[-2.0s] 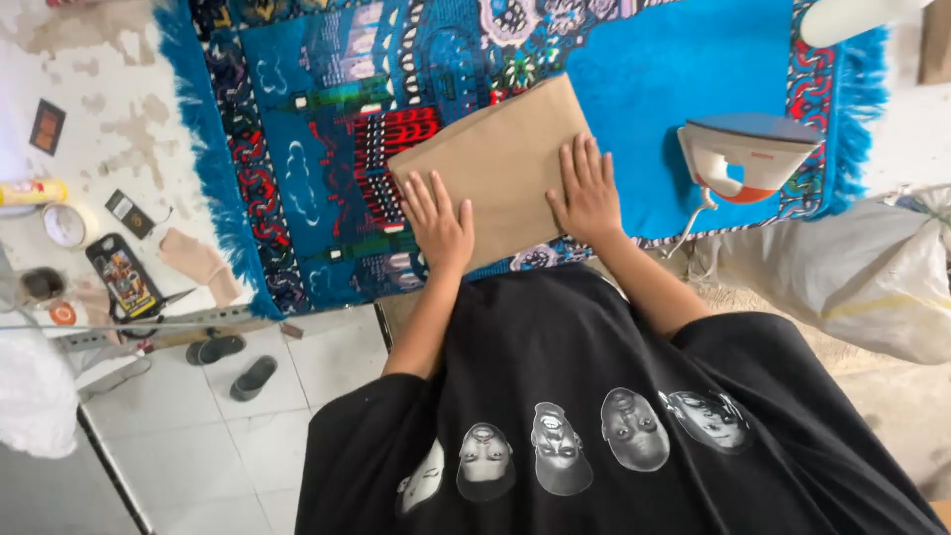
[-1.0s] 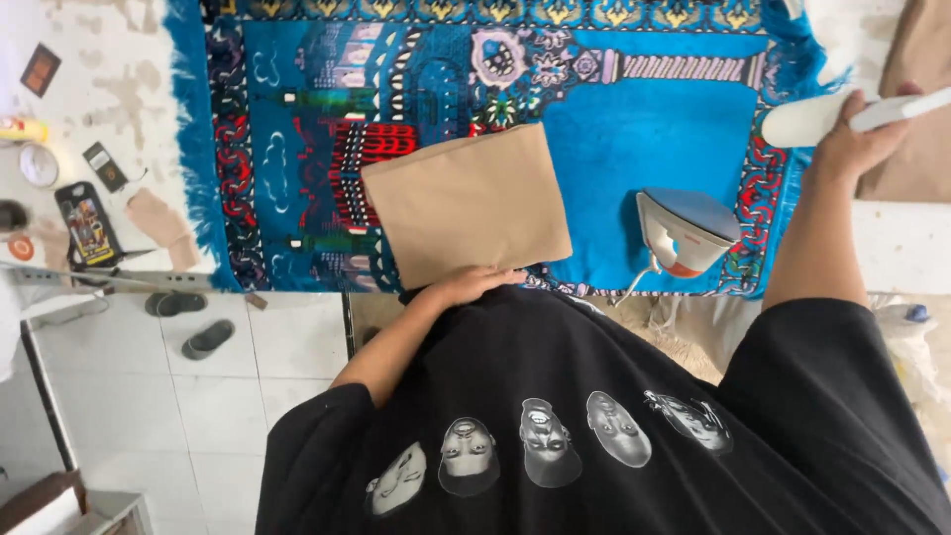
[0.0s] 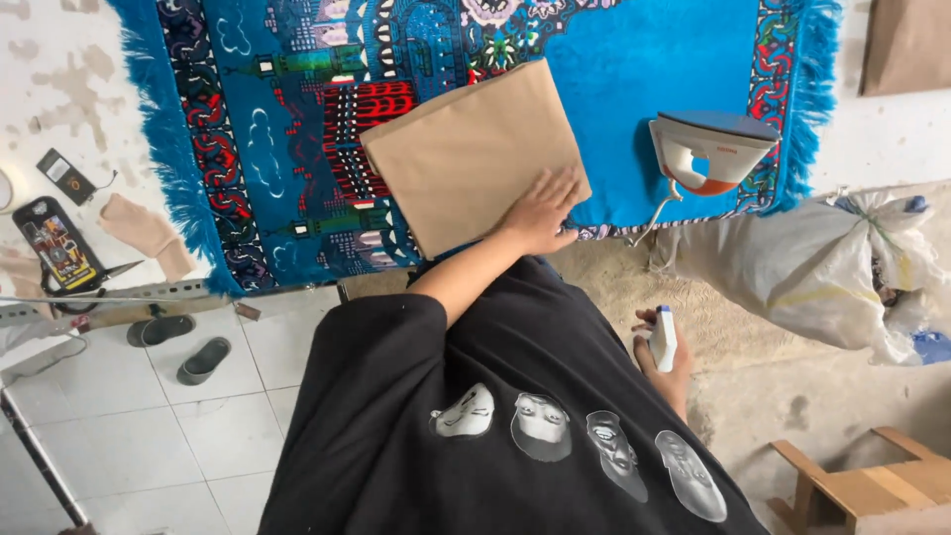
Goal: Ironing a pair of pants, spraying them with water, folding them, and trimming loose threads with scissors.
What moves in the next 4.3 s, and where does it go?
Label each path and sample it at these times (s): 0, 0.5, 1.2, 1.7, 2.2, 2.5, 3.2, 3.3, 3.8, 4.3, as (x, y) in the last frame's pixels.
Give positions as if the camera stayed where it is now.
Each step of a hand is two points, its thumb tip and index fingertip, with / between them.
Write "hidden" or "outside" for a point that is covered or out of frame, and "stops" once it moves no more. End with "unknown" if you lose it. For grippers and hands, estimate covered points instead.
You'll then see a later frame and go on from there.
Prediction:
white spray bottle: (660, 342) (609, 299) (537, 310) (524, 328) (510, 335) (494, 322) (532, 339) (544, 335) (545, 316) (537, 200)
left hand: (577, 235)/(584, 184) (443, 220)/(443, 220) (368, 297)/(371, 294) (323, 292)/(326, 291) (316, 292)/(316, 290) (314, 296)/(312, 292) (320, 299)/(317, 294) (322, 298)/(319, 294) (330, 292)/(326, 289) (337, 284)/(342, 282)
right hand: (636, 336)/(644, 312) (583, 302)/(584, 287) (496, 306)/(496, 293) (478, 330)/(483, 317) (457, 336)/(463, 325) (444, 326)/(449, 315) (484, 342)/(489, 332) (497, 336)/(506, 318) (503, 309)/(510, 299) (499, 190)/(504, 175)

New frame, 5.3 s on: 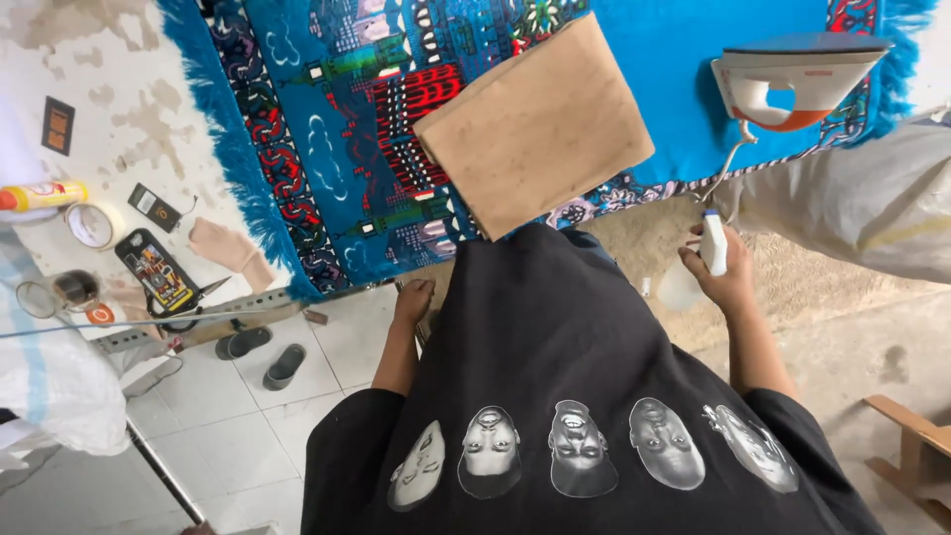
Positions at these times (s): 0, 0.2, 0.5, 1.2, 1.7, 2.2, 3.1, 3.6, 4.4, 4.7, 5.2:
white spray bottle: (698, 263) (752, 243) (878, 121) (868, 85) stops
white and orange clothes iron: (791, 85) (791, 85) (791, 85) (791, 85) (791, 75) (523, 177) (468, 179) (437, 139) (476, 177) (456, 153) (516, 229)
left hand: (433, 279)/(436, 285) (445, 247)/(453, 270) (478, 228)/(467, 226) (495, 234)/(482, 235) (495, 233)/(484, 234) (421, 212)/(431, 220) (374, 234)/(350, 204) (370, 233)/(348, 202) (378, 232)/(353, 201) stops
right hand: (682, 250)/(695, 232) (770, 222)/(795, 219) (915, 94)/outside (855, 160)/(882, 150) (765, 110)/(779, 94) (531, 199)/(546, 180) (461, 199)/(476, 193) (432, 158)/(444, 150) (473, 201)/(488, 188) (454, 180)/(466, 167) (516, 252)/(529, 238)

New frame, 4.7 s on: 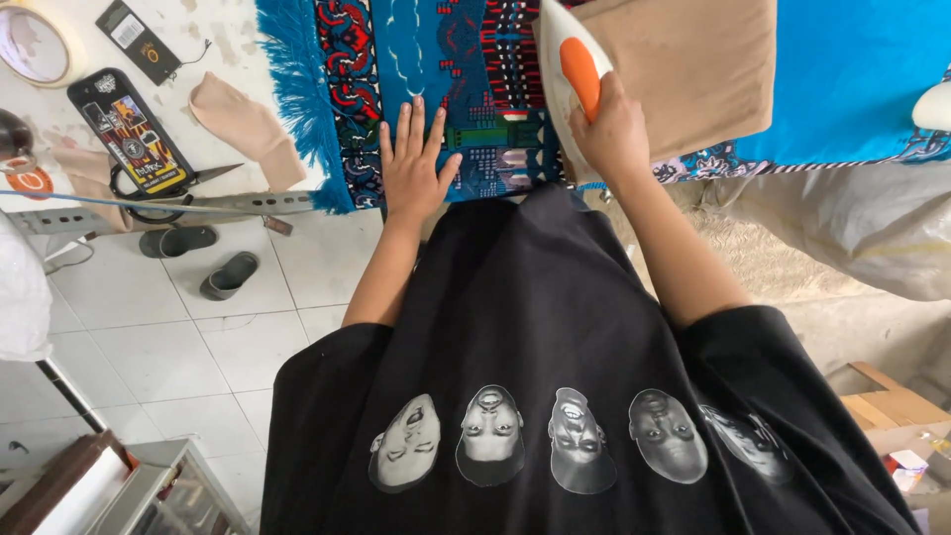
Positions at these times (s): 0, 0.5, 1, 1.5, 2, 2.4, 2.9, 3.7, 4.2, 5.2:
white and orange clothes iron: (580, 77) (606, 182) (595, 172) (615, 119) (586, 83) (616, 160) (607, 132) (598, 89) (577, 81) (577, 103)
left hand: (462, 152)/(443, 107) (462, 152)/(443, 107) (461, 150)/(442, 106) (461, 152)/(442, 108) (458, 150)/(438, 105) (550, 36)/(538, 17) (547, 19)/(541, 28) (546, 28)/(548, 28) (461, 104)/(455, 59) (458, 101)/(455, 59)
right hand: (579, 111)/(599, 99) (609, 208)/(627, 196) (593, 199)/(612, 184) (619, 144)/(628, 131) (603, 104)/(610, 98) (619, 177)/(643, 188) (606, 140)/(623, 151) (598, 81)/(616, 105) (563, 84)/(591, 96) (563, 111)/(591, 120)

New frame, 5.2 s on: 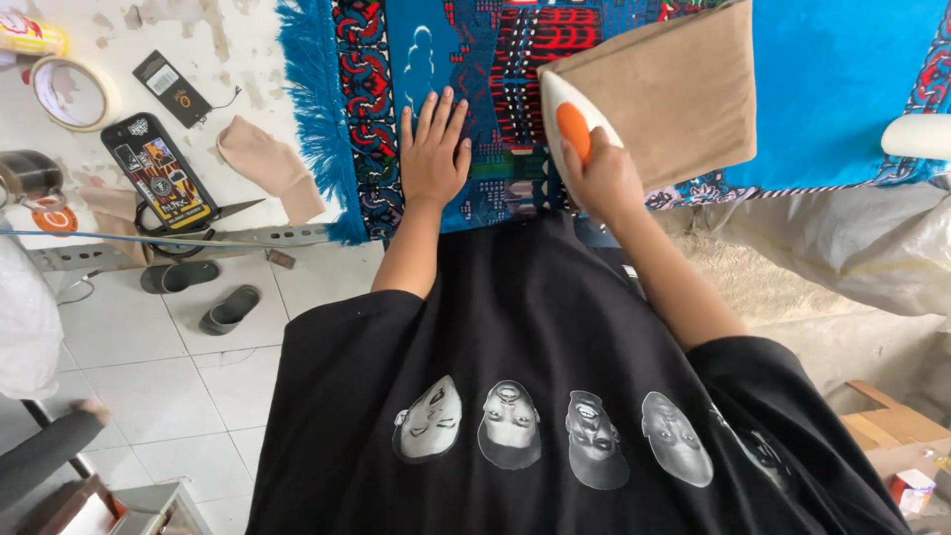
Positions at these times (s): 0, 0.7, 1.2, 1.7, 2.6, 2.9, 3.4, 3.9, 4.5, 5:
white and orange clothes iron: (578, 137) (597, 93) (619, 59) (589, 90) (579, 190) (582, 218) (592, 141) (580, 175) (627, 228) (600, 165)
right hand: (567, 144)/(592, 152) (596, 64)/(611, 90) (628, 19)/(644, 43) (586, 69)/(604, 84) (560, 204)/(587, 208) (574, 234)/(600, 232) (585, 152)/(610, 159) (567, 185)/(591, 191) (633, 251)/(644, 241) (603, 195)/(614, 187)

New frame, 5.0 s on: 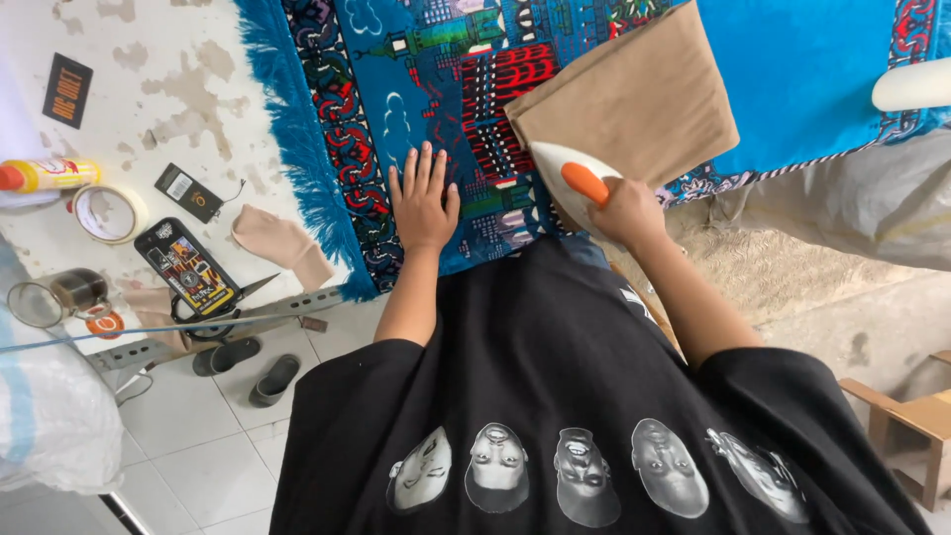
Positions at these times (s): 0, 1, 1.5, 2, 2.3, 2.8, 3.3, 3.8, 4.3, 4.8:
white and orange clothes iron: (582, 183) (580, 126) (626, 215) (587, 104) (630, 186) (608, 95) (645, 169) (634, 142) (622, 99) (638, 180)
left hand: (452, 182)/(444, 149) (453, 183)/(444, 151) (454, 183)/(445, 150) (466, 184)/(446, 151) (563, 207)/(552, 159) (566, 204)/(549, 159) (550, 217)/(549, 162) (547, 210)/(550, 159) (537, 203)/(548, 160) (539, 202)/(551, 159)
right hand: (592, 211)/(602, 201) (586, 148)/(603, 115) (632, 233)/(641, 211) (609, 118)/(606, 109) (634, 212)/(648, 195) (601, 104)/(633, 85) (641, 176)/(665, 175) (628, 143)/(650, 147) (618, 93)/(642, 101) (636, 190)/(660, 194)

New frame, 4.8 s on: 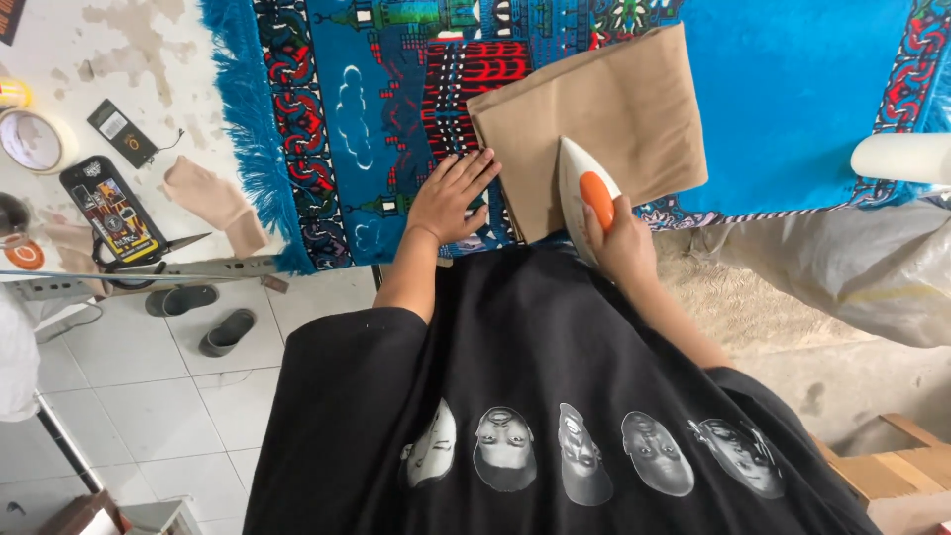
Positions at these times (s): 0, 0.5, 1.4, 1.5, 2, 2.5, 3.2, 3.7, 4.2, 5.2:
white and orange clothes iron: (591, 201) (589, 132) (593, 186) (591, 212) (568, 137) (579, 108) (588, 99) (619, 205) (624, 109) (668, 159)
right hand: (586, 211)/(612, 219) (584, 129)/(610, 140) (590, 195)/(614, 201) (584, 228)/(606, 229) (562, 136)/(577, 156) (578, 92)/(589, 115) (587, 86)/(604, 107) (614, 214)/(638, 220) (620, 101)/(644, 111) (660, 151)/(686, 162)

